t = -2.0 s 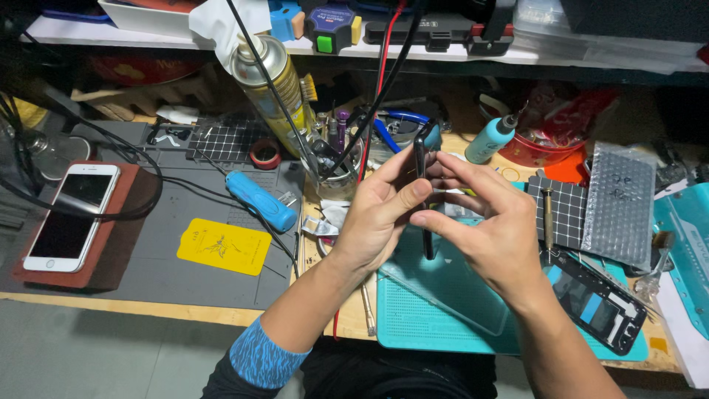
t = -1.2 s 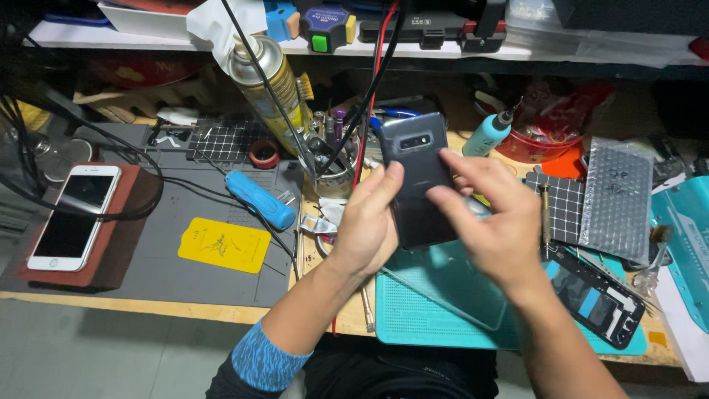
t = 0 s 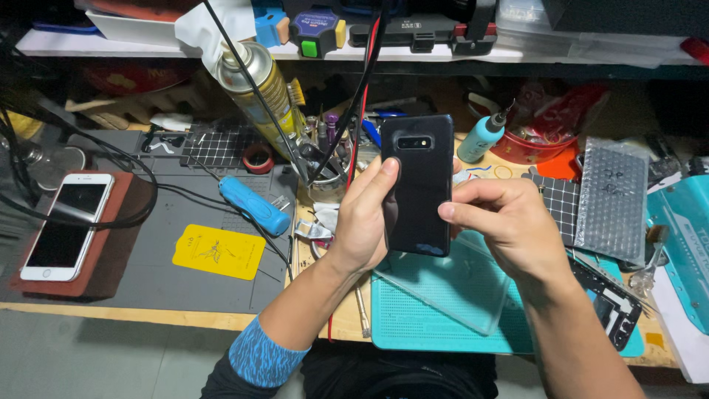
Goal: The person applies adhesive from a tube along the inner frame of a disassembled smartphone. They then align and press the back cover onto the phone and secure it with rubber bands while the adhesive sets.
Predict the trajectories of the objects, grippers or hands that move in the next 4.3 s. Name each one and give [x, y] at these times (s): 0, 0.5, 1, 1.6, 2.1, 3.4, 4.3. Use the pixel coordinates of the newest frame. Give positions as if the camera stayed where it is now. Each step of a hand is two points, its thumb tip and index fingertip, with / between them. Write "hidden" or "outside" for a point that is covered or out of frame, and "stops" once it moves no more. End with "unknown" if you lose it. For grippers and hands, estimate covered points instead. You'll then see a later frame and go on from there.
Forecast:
dark blue smartphone: [418, 185] [429, 185] [438, 185] [423, 188] [430, 199] [395, 144] [439, 182]
yellow rubber band: hidden hidden [522, 136] [519, 126] [464, 153] [400, 154] [442, 182]
yellow rubber band: [502, 173] [502, 173] [502, 173] hidden hidden hidden [510, 132]
left hand: [390, 157]/[434, 150] [431, 166]/[466, 148] [448, 169]/[475, 167] [433, 176]/[460, 175] [437, 204]/[441, 134] [377, 100]/[422, 107] [431, 126]/[480, 155]
right hand: [448, 211]/[444, 208] [456, 208]/[449, 205] [535, 131]/[537, 125] [533, 122]/[539, 116] [483, 157]/[480, 149] [506, 169]/[508, 159] [518, 137]/[522, 131]

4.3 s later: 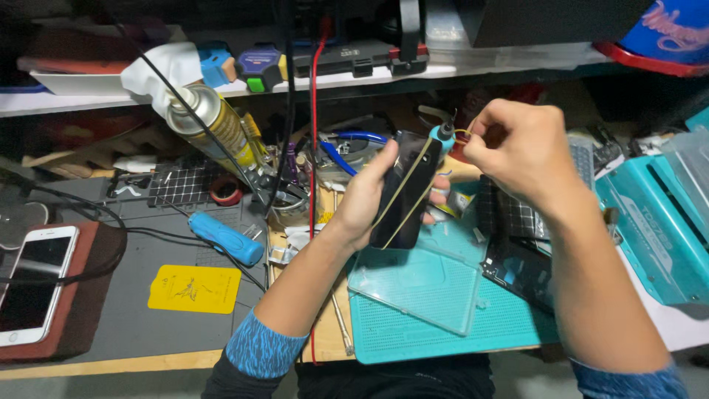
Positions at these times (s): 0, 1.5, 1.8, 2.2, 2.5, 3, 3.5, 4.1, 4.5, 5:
dark blue smartphone: [404, 191] [363, 157] [361, 166] [375, 208] [374, 191] [386, 190] [396, 196] [388, 207] [386, 212] [398, 194]
yellow rubber band: [407, 191] [363, 157] [359, 166] [375, 206] [374, 191] [386, 189] [396, 196] [386, 204] [385, 210] [397, 194]
yellow rubber band: [462, 136] [365, 153] [362, 163] [376, 207] [375, 188] [387, 190] [398, 194] [390, 202] [389, 207] [399, 192]
yellow rubber band: hidden hidden hidden hidden hidden hidden hidden [483, 104] [415, 181] [437, 155]
left hand: [388, 140]/[439, 160] [313, 122]/[370, 116] [310, 137]/[372, 119] [330, 171]/[387, 167] [329, 150]/[387, 150] [346, 150]/[398, 149] [355, 153]/[426, 154] [354, 163]/[412, 183] [388, 196]/[407, 199] [395, 200]/[418, 170]
right hand: [470, 140]/[473, 134] [423, 232]/[417, 215] [438, 233]/[429, 200] [480, 154]/[481, 150] [511, 118]/[527, 110] [490, 138]/[509, 127] [481, 137]/[502, 140] [487, 122]/[487, 122] [440, 183]/[430, 172] [452, 159]/[447, 146]

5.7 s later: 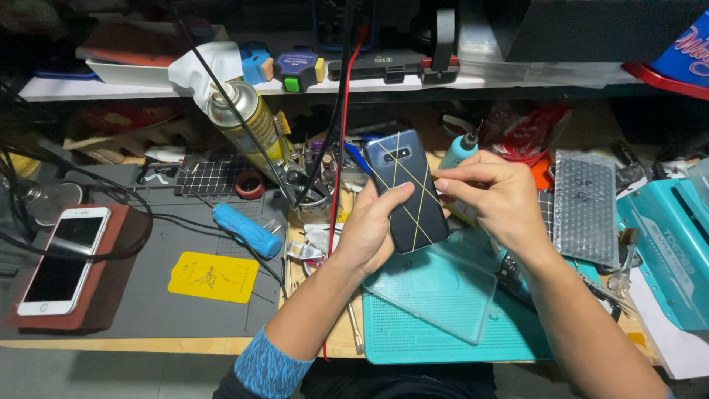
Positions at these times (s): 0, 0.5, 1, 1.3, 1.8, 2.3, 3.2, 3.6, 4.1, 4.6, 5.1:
dark blue smartphone: [407, 192] [395, 192] [408, 203] [398, 189] [425, 207] [428, 153] [405, 176] [419, 169] [413, 172] [416, 178] [412, 173]
yellow rubber band: [407, 192] [395, 192] [397, 189] [398, 187] hidden hidden [405, 176] [419, 169] [413, 172] [416, 178] [414, 170]
yellow rubber band: [408, 190] [396, 190] [399, 187] [401, 185] hidden hidden [406, 174] [420, 167] [414, 170] [417, 175] [417, 167]
yellow rubber band: [434, 181] [432, 186] [426, 181] [418, 193] [433, 172] [424, 172] [407, 172] [423, 167] [417, 170] [415, 171] [418, 176]
left hand: [408, 184]/[418, 163] [390, 177]/[432, 180] [412, 213]/[435, 174] [392, 211]/[420, 186] [398, 224]/[419, 159] [418, 171]/[401, 105] [374, 144]/[411, 148] [389, 160]/[412, 146] [383, 156]/[410, 150] [384, 152]/[434, 150] [393, 162]/[401, 137]
right hand: [442, 185]/[438, 173] [445, 178]/[441, 186] [427, 212]/[401, 191] [440, 186]/[429, 196] [444, 163]/[439, 168] [424, 180]/[425, 161] [439, 181]/[440, 167] [444, 181]/[445, 153] [440, 182]/[446, 167] [448, 178]/[444, 166] [442, 193]/[435, 170]

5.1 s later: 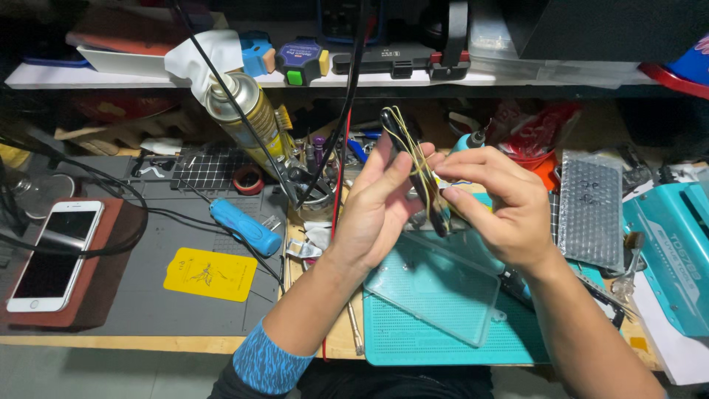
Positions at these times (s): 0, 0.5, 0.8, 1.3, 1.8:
yellow rubber band: [419, 168] [415, 172] [413, 175] [410, 179] [413, 184]
yellow rubber band: [421, 166] [417, 170] [415, 173] [411, 176] [415, 182]
left hand: [397, 160]/[405, 134] [419, 171]/[421, 151] [422, 175]/[429, 159] [363, 144]/[438, 142] [371, 147]/[445, 149]
right hand: [447, 193]/[441, 170] [424, 195]/[431, 183] [429, 205]/[437, 199] [466, 181]/[463, 166] [468, 185]/[463, 181]

